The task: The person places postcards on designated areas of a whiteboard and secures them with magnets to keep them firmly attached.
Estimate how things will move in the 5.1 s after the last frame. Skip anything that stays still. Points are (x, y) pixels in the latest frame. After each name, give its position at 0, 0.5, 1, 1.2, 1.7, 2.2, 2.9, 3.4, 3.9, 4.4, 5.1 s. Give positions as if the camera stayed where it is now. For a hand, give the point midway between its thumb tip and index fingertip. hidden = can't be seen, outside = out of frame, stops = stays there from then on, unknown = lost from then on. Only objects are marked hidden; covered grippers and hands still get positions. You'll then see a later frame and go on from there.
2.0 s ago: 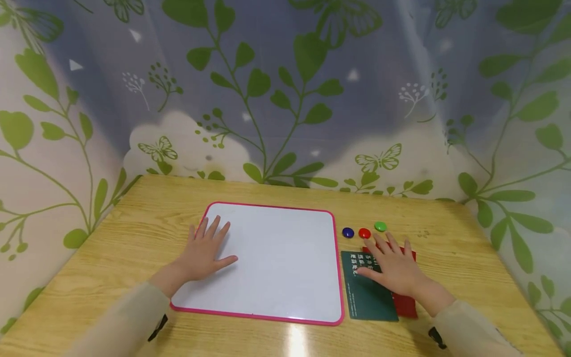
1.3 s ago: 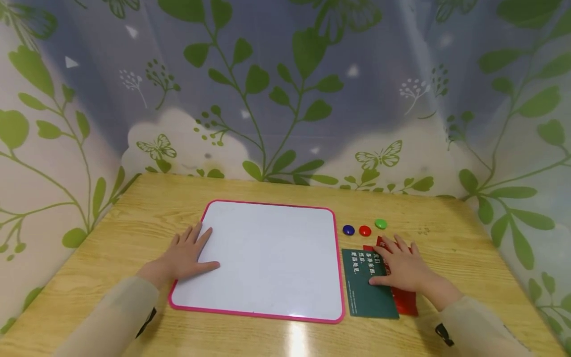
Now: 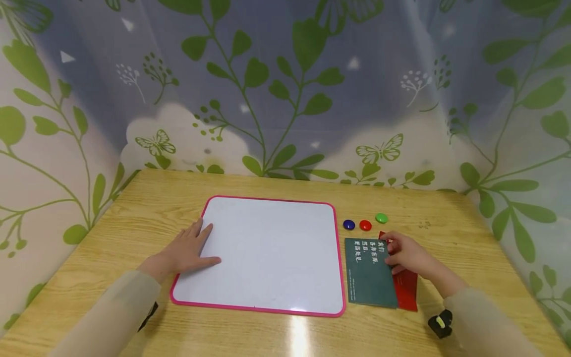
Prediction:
dark green postcard: (370, 272) (370, 263) (350, 259) (342, 257) (326, 257) (320, 256) (318, 258) stops
right hand: (377, 247) (378, 240) (361, 233) (354, 231) (338, 231) (333, 232) (331, 230) (348, 222) (364, 219) (377, 216) (378, 215)

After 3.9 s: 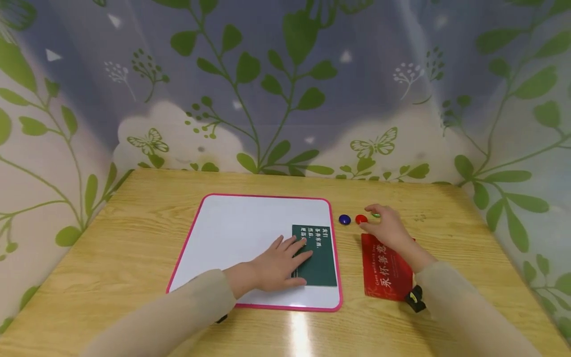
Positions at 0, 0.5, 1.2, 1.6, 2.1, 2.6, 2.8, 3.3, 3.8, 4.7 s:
green round magnet: (377, 213) (377, 213) (377, 211) (376, 211) (376, 210) (373, 207) (366, 206) (343, 207) (323, 211) (312, 222)
right hand: (359, 214) (372, 211) (373, 210) (372, 210) (372, 210) (368, 207) (361, 206) (341, 207) (322, 211) (311, 221)

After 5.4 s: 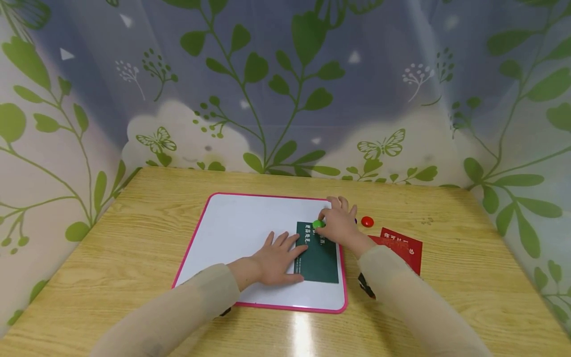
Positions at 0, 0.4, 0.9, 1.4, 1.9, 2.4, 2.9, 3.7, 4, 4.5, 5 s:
red postcard with gold ornaments: (385, 242) (385, 242) (385, 242) (385, 242) (385, 242) (385, 242) (393, 270) (391, 262) (391, 258) (385, 256) (347, 245)
right hand: (316, 223) (317, 224) (330, 221) (357, 221) (373, 227) (383, 238) (389, 246) (404, 236) (404, 231) (395, 226) (361, 216)

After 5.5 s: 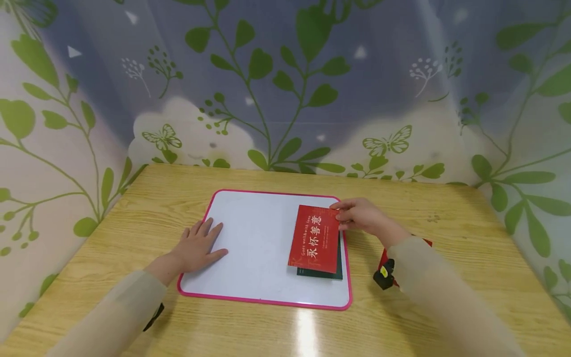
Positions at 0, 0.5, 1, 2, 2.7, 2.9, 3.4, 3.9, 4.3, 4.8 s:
red postcard with gold ornaments: (315, 239) (284, 242) (276, 243) stops
right hand: (331, 210) (302, 211) (294, 213) (316, 205) (337, 207) (345, 208) (362, 206) (367, 216) (367, 218) (361, 213)

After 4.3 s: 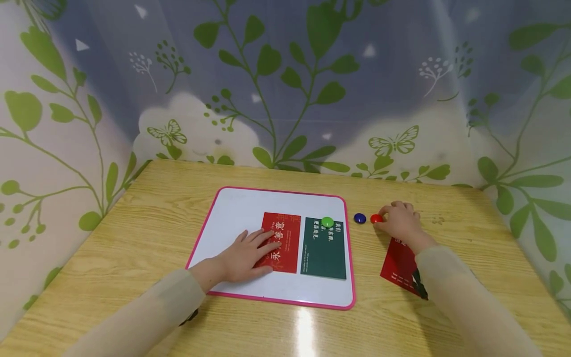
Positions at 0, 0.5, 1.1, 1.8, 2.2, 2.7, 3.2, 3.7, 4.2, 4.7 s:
red round magnet: (377, 218) (369, 212) (350, 207) (323, 204) (309, 207) (291, 213) (285, 214) stops
right hand: (372, 218) (366, 213) (348, 208) (322, 205) (308, 207) (292, 212) (285, 214) (285, 216) (294, 205) (318, 207)

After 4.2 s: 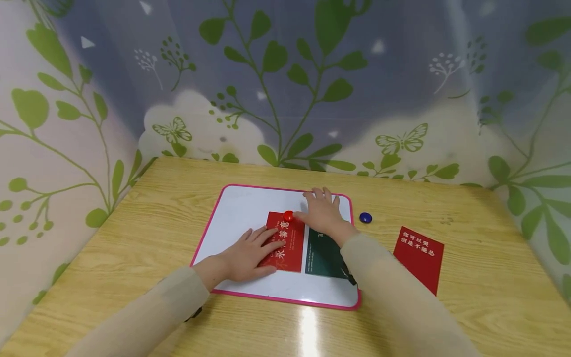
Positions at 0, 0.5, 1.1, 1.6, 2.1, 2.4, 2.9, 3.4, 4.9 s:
dark red postcard with white text: (418, 258) (418, 258) (418, 258) (418, 258) (418, 258) (415, 264) (418, 260) (413, 259) (325, 234)
left hand: (281, 252) (267, 237) (234, 224) unknown
right hand: (299, 204) (323, 206) (344, 216) (380, 231) (414, 248) (416, 249) (419, 245) (424, 238) (343, 203)

